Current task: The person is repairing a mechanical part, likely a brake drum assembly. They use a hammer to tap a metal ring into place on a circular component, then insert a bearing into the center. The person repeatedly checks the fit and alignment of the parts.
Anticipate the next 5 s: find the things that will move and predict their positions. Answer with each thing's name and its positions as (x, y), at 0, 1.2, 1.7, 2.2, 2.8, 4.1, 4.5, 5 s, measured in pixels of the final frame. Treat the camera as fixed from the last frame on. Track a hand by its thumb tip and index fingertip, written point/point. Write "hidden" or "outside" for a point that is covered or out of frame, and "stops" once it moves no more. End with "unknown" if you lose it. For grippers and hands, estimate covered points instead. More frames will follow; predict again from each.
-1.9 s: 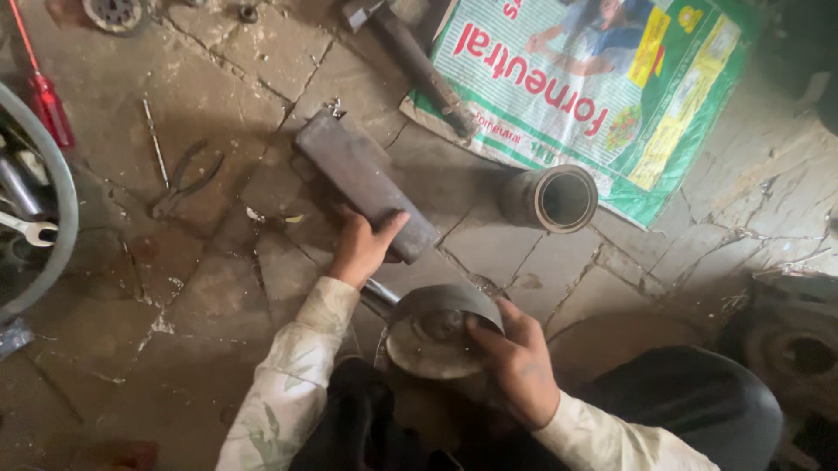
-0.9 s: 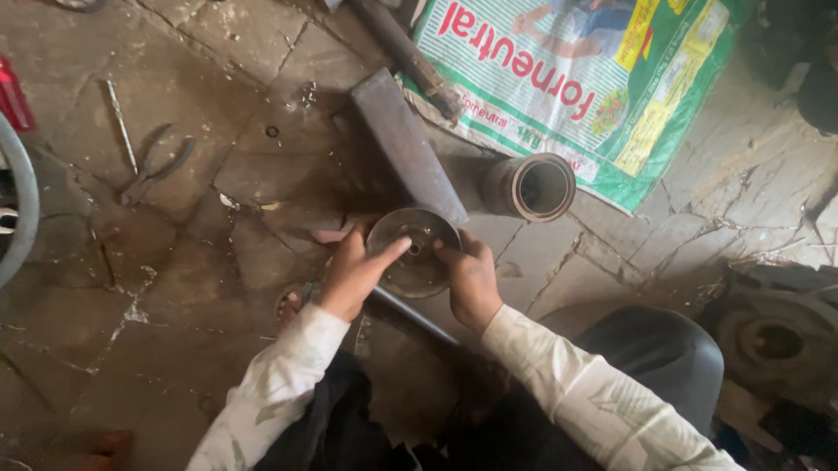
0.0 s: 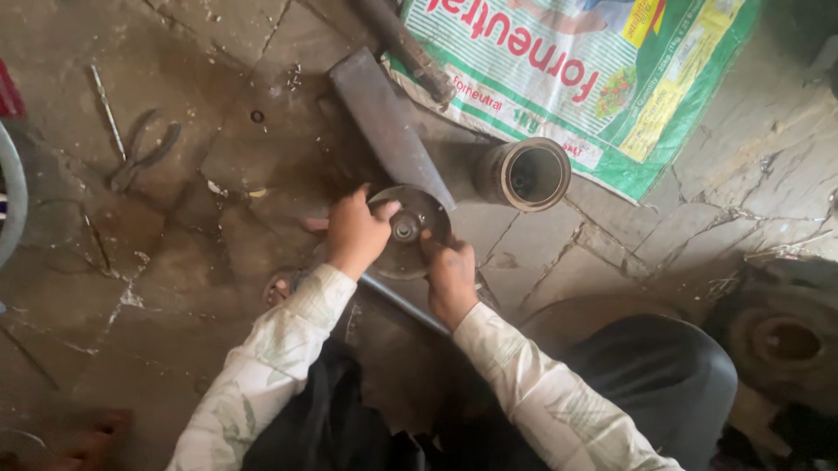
round metal drum: (406, 232) (416, 219) (423, 217) (424, 215) (426, 218) (424, 213) stops
ball-peen hammer with steel handle: (390, 297) (386, 276) (501, 339) (503, 254) (519, 255) (446, 235) (456, 233) (444, 237)
left hand: (403, 192)/(376, 173) (407, 185)/(382, 188) (406, 190)/(385, 195) stops
right hand: (422, 231)/(415, 225) (356, 272)/(351, 247) (507, 345)/(493, 321) (513, 274)/(517, 236) (512, 279)/(521, 227) (475, 249)/(474, 203) stops

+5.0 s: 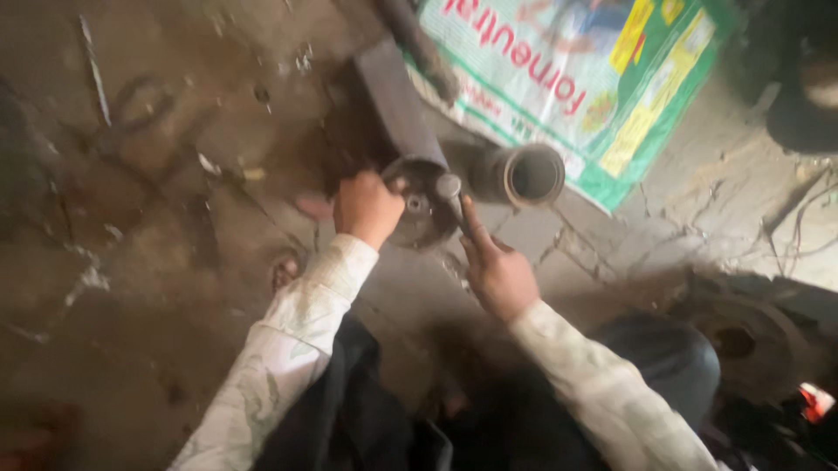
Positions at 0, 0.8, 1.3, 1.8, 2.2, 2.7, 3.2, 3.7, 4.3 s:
round metal drum: (418, 204) (316, 209) (241, 234) (281, 246) (268, 293) (348, 299) (383, 283) (423, 234) (421, 236)
ball-peen hammer with steel handle: (463, 222) (469, 277) (349, 282) stops
left hand: (400, 179)/(380, 192) (300, 223)/(283, 197) (200, 265)/(192, 223) (236, 227)/(229, 218) (257, 226)/(288, 211) (396, 275)/(391, 243) (378, 234)/(374, 223) (412, 199)/(392, 177) (396, 205)/(382, 197)
right hand: (469, 244)/(477, 200) (458, 256)/(482, 216) (345, 174)/(344, 153) (300, 59)/(311, 50) (335, 251)/(324, 238) (384, 277)/(380, 263) (409, 267)/(405, 257) (446, 226)/(437, 222) (441, 218)/(432, 214)

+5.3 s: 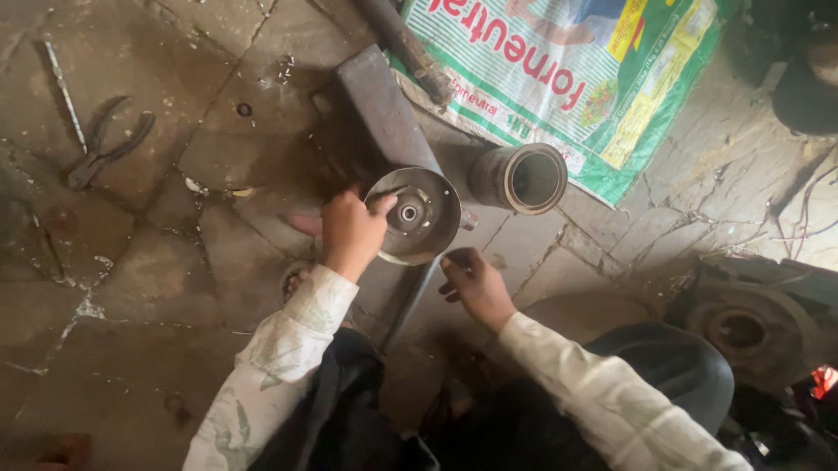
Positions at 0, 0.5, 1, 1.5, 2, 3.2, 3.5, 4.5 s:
round metal drum: (412, 216) (412, 213) (413, 209) (418, 211) (417, 209) (416, 206) (413, 206) (168, 250)
ball-peen hammer with steel handle: (418, 290) (469, 284) (465, 266) (620, 322) (633, 322) (461, 232) (468, 243) (381, 264)
left hand: (396, 192)/(364, 189) (394, 190)/(365, 195) (389, 192)/(371, 194) (396, 191)/(372, 204) (396, 187)/(372, 199) (398, 180)/(372, 187) (398, 183)/(375, 189) (109, 271)/(58, 224)
right hand: (430, 255)/(439, 247) (449, 258)/(462, 246) (477, 279)/(479, 231) (508, 287)/(509, 256) (493, 276)/(494, 236) (490, 255)/(493, 215) (483, 264)/(482, 233) (408, 275)/(389, 245)

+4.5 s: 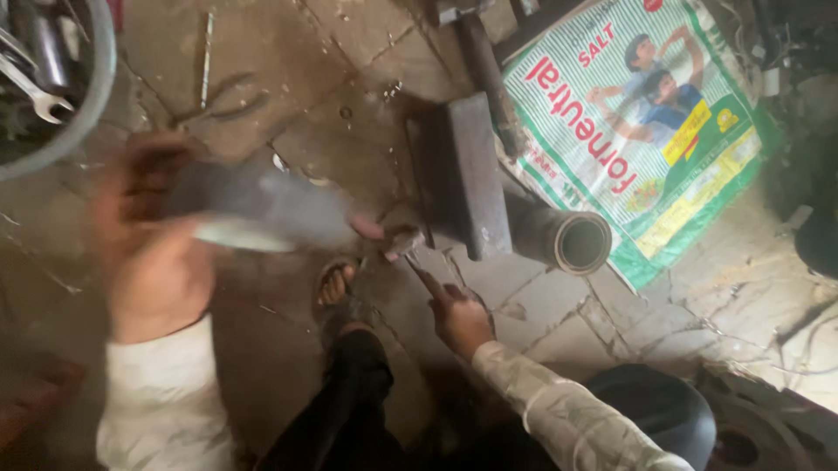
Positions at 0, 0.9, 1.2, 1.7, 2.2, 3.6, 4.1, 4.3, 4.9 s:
round metal drum: (259, 207) (213, 190) (136, 302) (342, 295) (383, 298) (404, 299) (407, 300) (406, 301) (435, 287)
ball-peen hammer with steel handle: (427, 277) (443, 342) stops
small metal rivet: hidden hidden hidden (405, 292) (417, 281) (438, 280) (442, 279) (445, 281) hidden
left hand: (208, 209)/(184, 156) (180, 203)/(159, 181) (21, 286)/(29, 205) (376, 270)/(397, 240) (428, 265)/(447, 232) (419, 249)/(459, 241) (430, 255)/(465, 256) (429, 251)/(465, 259) (445, 252)/(444, 229)
right hand: (430, 301)/(420, 268) (394, 82)/(395, 74) (372, 109)/(392, 101) (410, 302)/(415, 286) (421, 294)/(425, 280) (445, 287)/(453, 274) (452, 288)/(460, 274) (451, 290)/(460, 278) (461, 288)/(446, 273)

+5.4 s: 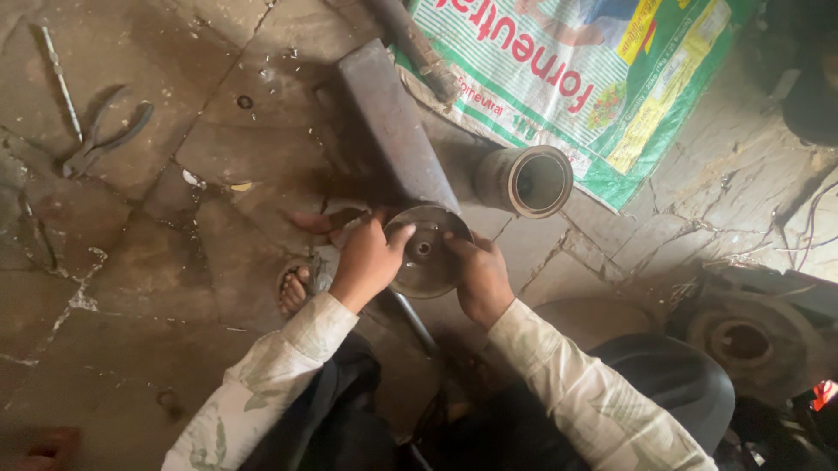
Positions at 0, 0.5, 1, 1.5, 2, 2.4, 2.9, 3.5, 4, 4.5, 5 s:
round metal drum: (424, 251) (426, 239) (420, 233) (425, 229) (420, 226) (420, 224) (420, 223) (424, 221) (425, 220) (421, 217) (425, 211)
ball-peen hammer with steel handle: (409, 314) (409, 314) (398, 297) (432, 303) (493, 269) (483, 253) (481, 248) (596, 247) (581, 257) (504, 245) (518, 245)
left hand: (412, 226)/(391, 214) (411, 216)/(391, 202) (400, 211)/(384, 214) (402, 208)/(390, 209) (400, 204)/(385, 209) (398, 204)/(384, 204) (397, 202)/(384, 201) (402, 195)/(389, 201) (401, 198)/(386, 202) (396, 194)/(373, 185) (406, 206)/(394, 206)
right hand: (452, 237)/(437, 226) (447, 230)/(436, 223) (400, 324)/(402, 294) (423, 317)/(416, 289) (507, 293)/(507, 247) (491, 270)/(488, 229) (488, 268)/(488, 229) (539, 274)/(545, 242) (565, 284)/(568, 265) (509, 256)/(518, 207) (528, 258)/(547, 202)

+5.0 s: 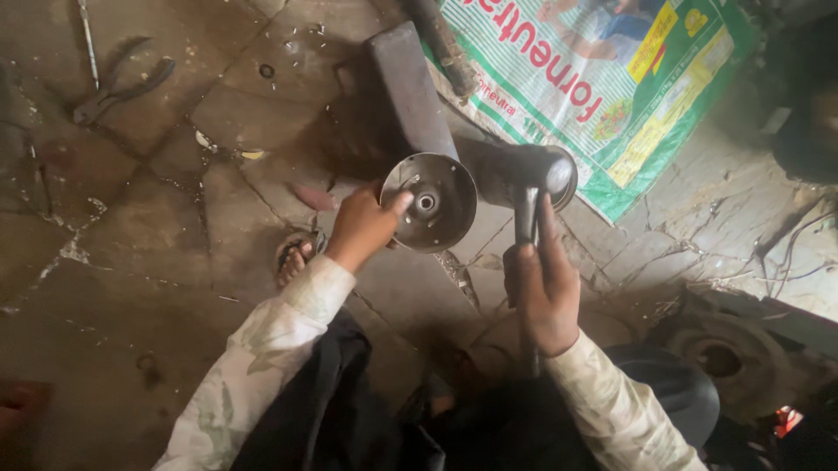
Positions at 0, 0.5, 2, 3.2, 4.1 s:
round metal drum: (428, 201) (421, 203) (425, 201) (361, 182) (273, 198)
ball-peen hammer with steel handle: (526, 229) (475, 225) (545, 238) (526, 256) (444, 259)
left hand: (411, 194)/(398, 194) (399, 189)/(382, 206) (399, 188)/(380, 187) (352, 202)/(333, 175) (253, 211)/(236, 197)
right hand: (528, 251)/(551, 200) (480, 251)/(484, 204) (548, 281)/(553, 250) (521, 285)/(532, 238) (466, 307)/(455, 252)

